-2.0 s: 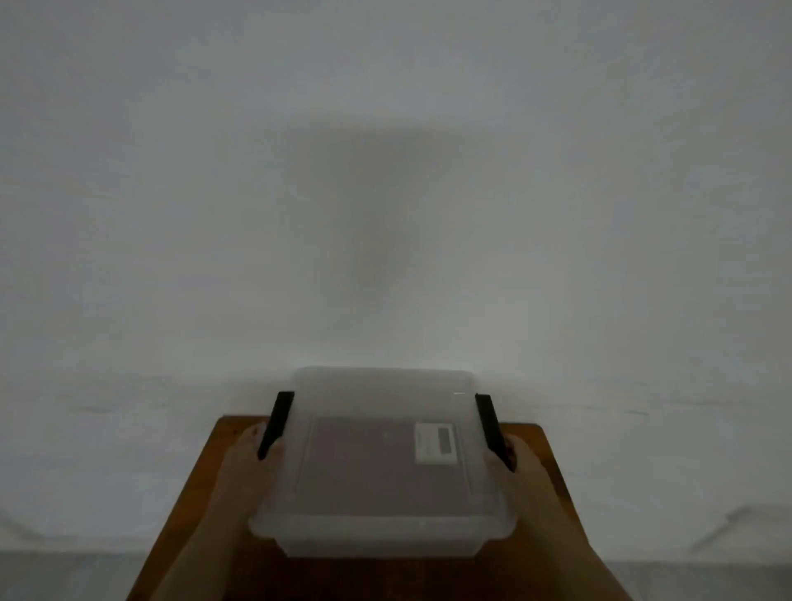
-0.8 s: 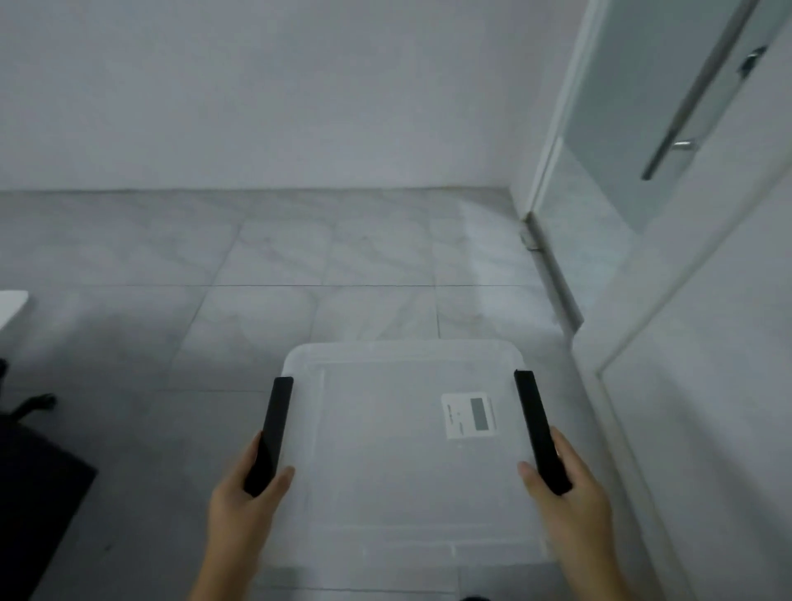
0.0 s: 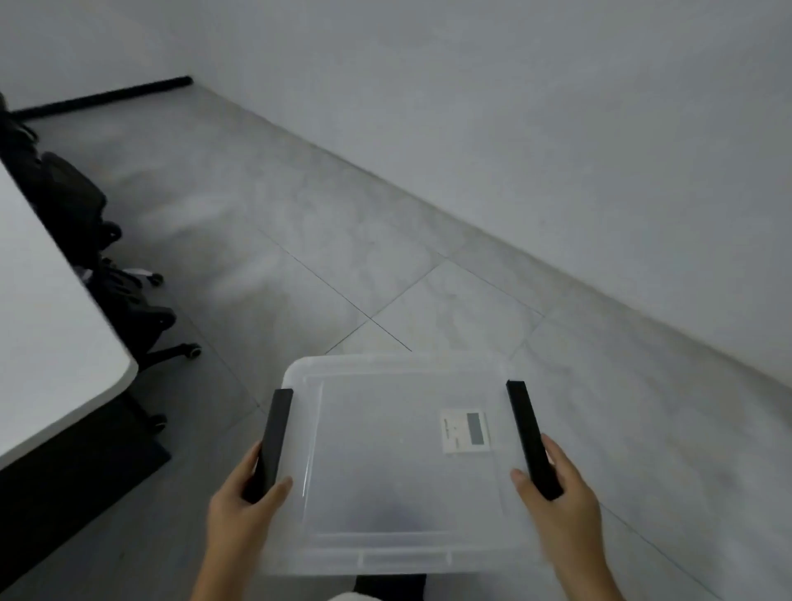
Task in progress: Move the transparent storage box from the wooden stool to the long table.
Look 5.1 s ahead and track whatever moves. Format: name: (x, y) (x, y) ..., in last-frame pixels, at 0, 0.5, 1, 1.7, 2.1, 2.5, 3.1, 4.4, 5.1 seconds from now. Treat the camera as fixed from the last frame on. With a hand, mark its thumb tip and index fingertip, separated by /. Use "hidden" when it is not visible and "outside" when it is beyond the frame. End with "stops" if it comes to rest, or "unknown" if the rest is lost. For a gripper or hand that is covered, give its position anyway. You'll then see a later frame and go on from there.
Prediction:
transparent storage box with black latches: (403, 468) (364, 226) (296, 139) (241, 79) (208, 62) (174, 43) (127, 30) (1, 14) outside
transparent plastic lid: (403, 459) (363, 221) (294, 136) (240, 77) (206, 60) (172, 41) (125, 28) outside outside
small white digital hygrometer: (465, 430) (395, 206) (314, 123) (255, 68) (218, 53) (183, 34) (135, 23) outside outside
left hand: (290, 482)/(266, 433) (302, 238)/(285, 221) (255, 153)/(236, 147) (210, 86)/(197, 83) (180, 67)/(167, 64) (147, 47)/(136, 41) (104, 31)/(92, 29) outside outside
right hand: (509, 475)/(532, 433) (419, 219)/(431, 205) (334, 128)/(338, 120) (269, 71)/(274, 66) (233, 56)/(236, 52) (198, 39)/(201, 35) (148, 26)/(151, 23) (11, 9)/(5, 7) outside

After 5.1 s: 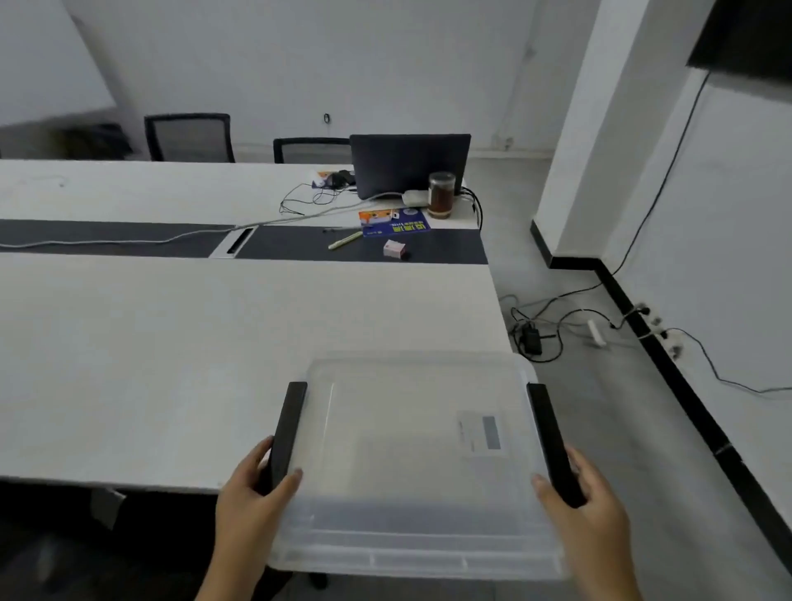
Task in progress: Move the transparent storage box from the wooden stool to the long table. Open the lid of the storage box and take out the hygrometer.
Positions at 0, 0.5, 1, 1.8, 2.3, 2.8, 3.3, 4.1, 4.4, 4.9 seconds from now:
transparent storage box with black latches: (418, 466) (396, 399) (386, 400) (388, 392) stops
transparent plastic lid: (418, 456) (396, 376) (383, 376) (383, 372) (383, 372) (383, 372) (383, 372) (356, 339) (179, 337) (118, 399)
small white digital hygrometer: (481, 434) (446, 373) (435, 377) stops
left hand: (298, 473)/(280, 432) (305, 391)/(287, 368) (295, 387)/(284, 363) (371, 342)/(366, 366) (335, 366)/(336, 349) (288, 351)/(276, 368) (272, 358)/(249, 350) (259, 364)/(255, 370) (100, 388)/(82, 416) (91, 452)/(46, 466)
right hand: (528, 478)/(552, 437) (477, 382)/(494, 357) (465, 380)/(482, 367) (465, 358)/(481, 336) (432, 334)/(442, 357) (401, 339)/(409, 323) (398, 330)/(424, 340) (432, 316)/(448, 331) (254, 314)/(279, 294) (187, 398)/(211, 390)

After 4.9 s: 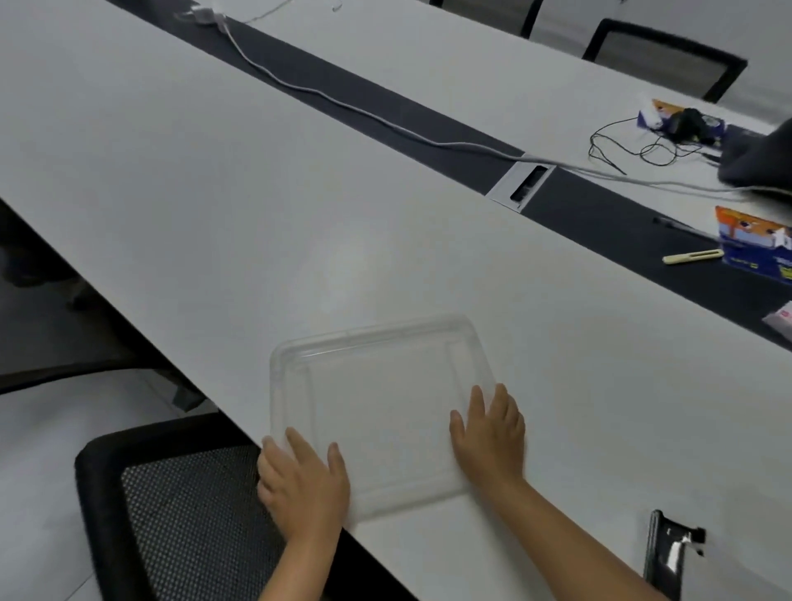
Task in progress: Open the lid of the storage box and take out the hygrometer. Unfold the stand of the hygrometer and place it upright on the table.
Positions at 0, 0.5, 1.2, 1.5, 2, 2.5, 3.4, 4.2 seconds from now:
transparent plastic lid: (384, 415) (476, 467) outside stops
left hand: (335, 460)/(288, 445) (544, 479)/(503, 420) (744, 600)/(718, 534) (741, 598)/(714, 533) outside/(705, 555) outside outside outside
right hand: (450, 443)/(471, 434) (692, 448)/(693, 417) outside outside outside outside outside outside

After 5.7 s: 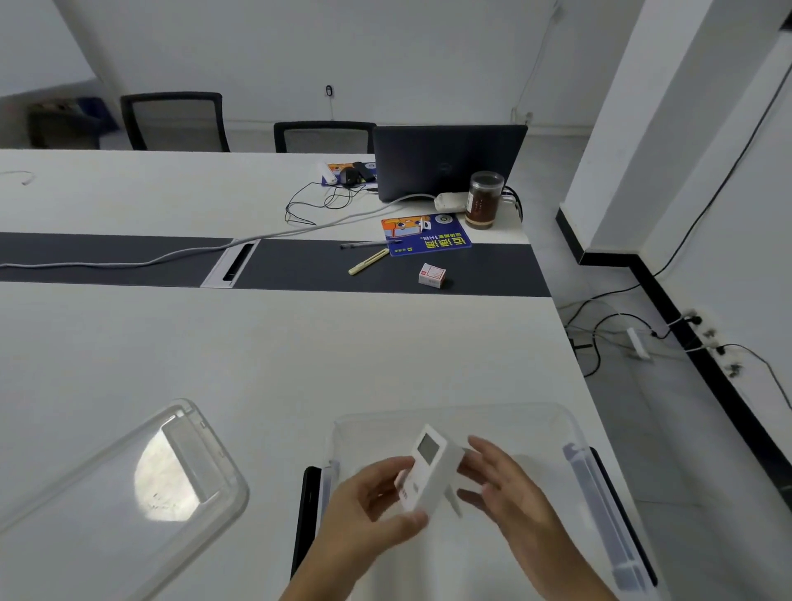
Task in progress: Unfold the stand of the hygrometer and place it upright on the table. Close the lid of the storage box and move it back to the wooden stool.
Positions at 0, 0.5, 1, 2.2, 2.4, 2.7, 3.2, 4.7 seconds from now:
transparent plastic lid: (105, 518) (105, 518) (105, 518) (105, 518) (105, 518) outside outside (480, 534)
small white digital hygrometer: (432, 471) (446, 465) (432, 327) (414, 316) stops
left hand: (424, 541)/(421, 474) (432, 513)/(428, 439) (370, 407)/(368, 395) (251, 457)/(247, 448) (89, 571)/(45, 582) outside outside (347, 479)/(317, 450)
right hand: (463, 529)/(455, 455) (467, 514)/(445, 429) (430, 345)/(446, 307) (298, 397)/(298, 383) (207, 451)/(216, 424) (196, 476)/(212, 451) (211, 472)/(224, 459) (604, 524)/(617, 522)

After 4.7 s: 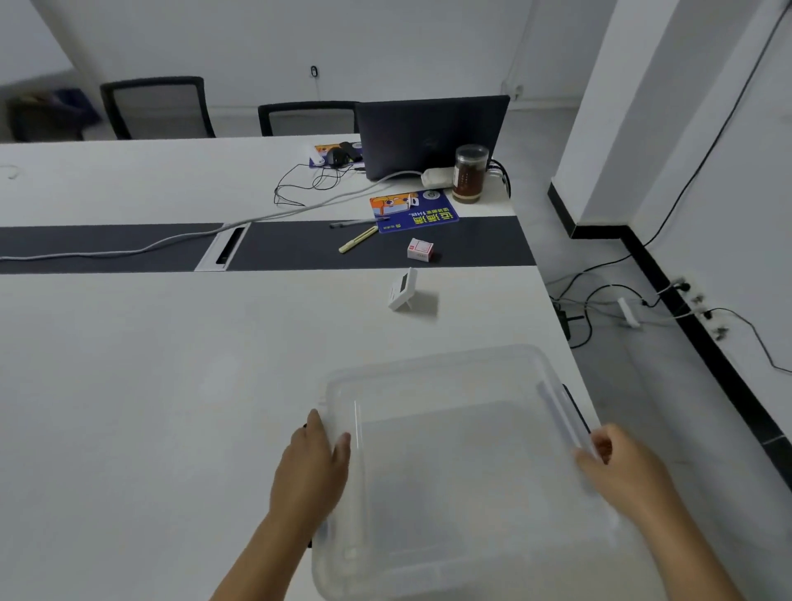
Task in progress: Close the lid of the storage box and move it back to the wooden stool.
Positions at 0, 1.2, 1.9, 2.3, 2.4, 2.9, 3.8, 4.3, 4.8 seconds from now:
transparent storage box with black latches: (464, 483) (464, 483) (464, 483) (464, 483) (464, 483) (420, 435) outside hidden hidden
transparent plastic lid: (458, 465) (423, 427) (423, 427) (423, 427) (423, 427) (418, 425) outside hidden hidden
left hand: (340, 430)/(311, 408) (399, 413)/(376, 368) (310, 435)/(277, 433) (315, 426)/(287, 434) (317, 427)/(291, 429) (315, 452)/(303, 415) unknown
right hand: (575, 458)/(587, 456) (540, 427)/(574, 443) (465, 428)/(473, 428) (465, 427)/(475, 426) (463, 428)/(474, 421) (513, 455)/(544, 412) outside unknown

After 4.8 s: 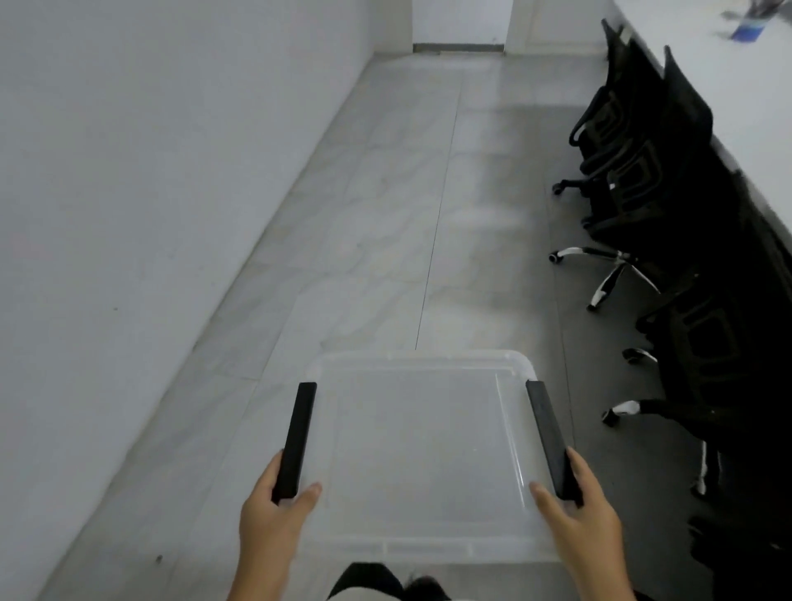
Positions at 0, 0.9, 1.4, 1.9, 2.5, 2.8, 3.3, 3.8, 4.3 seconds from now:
transparent storage box with black latches: (423, 461) (448, 113) (455, 56) (485, 18) outside outside outside outside outside
transparent plastic lid: (423, 451) (449, 112) (455, 55) (485, 18) outside outside outside outside outside
left hand: (322, 483)/(296, 444) (407, 108)/(395, 102) (423, 53)/(414, 51) (460, 14)/(452, 13) outside outside outside outside outside
right hand: (526, 490)/(551, 444) (492, 114)/(510, 107) (486, 53)/(498, 50) (509, 14)/(522, 13) outside outside outside outside outside

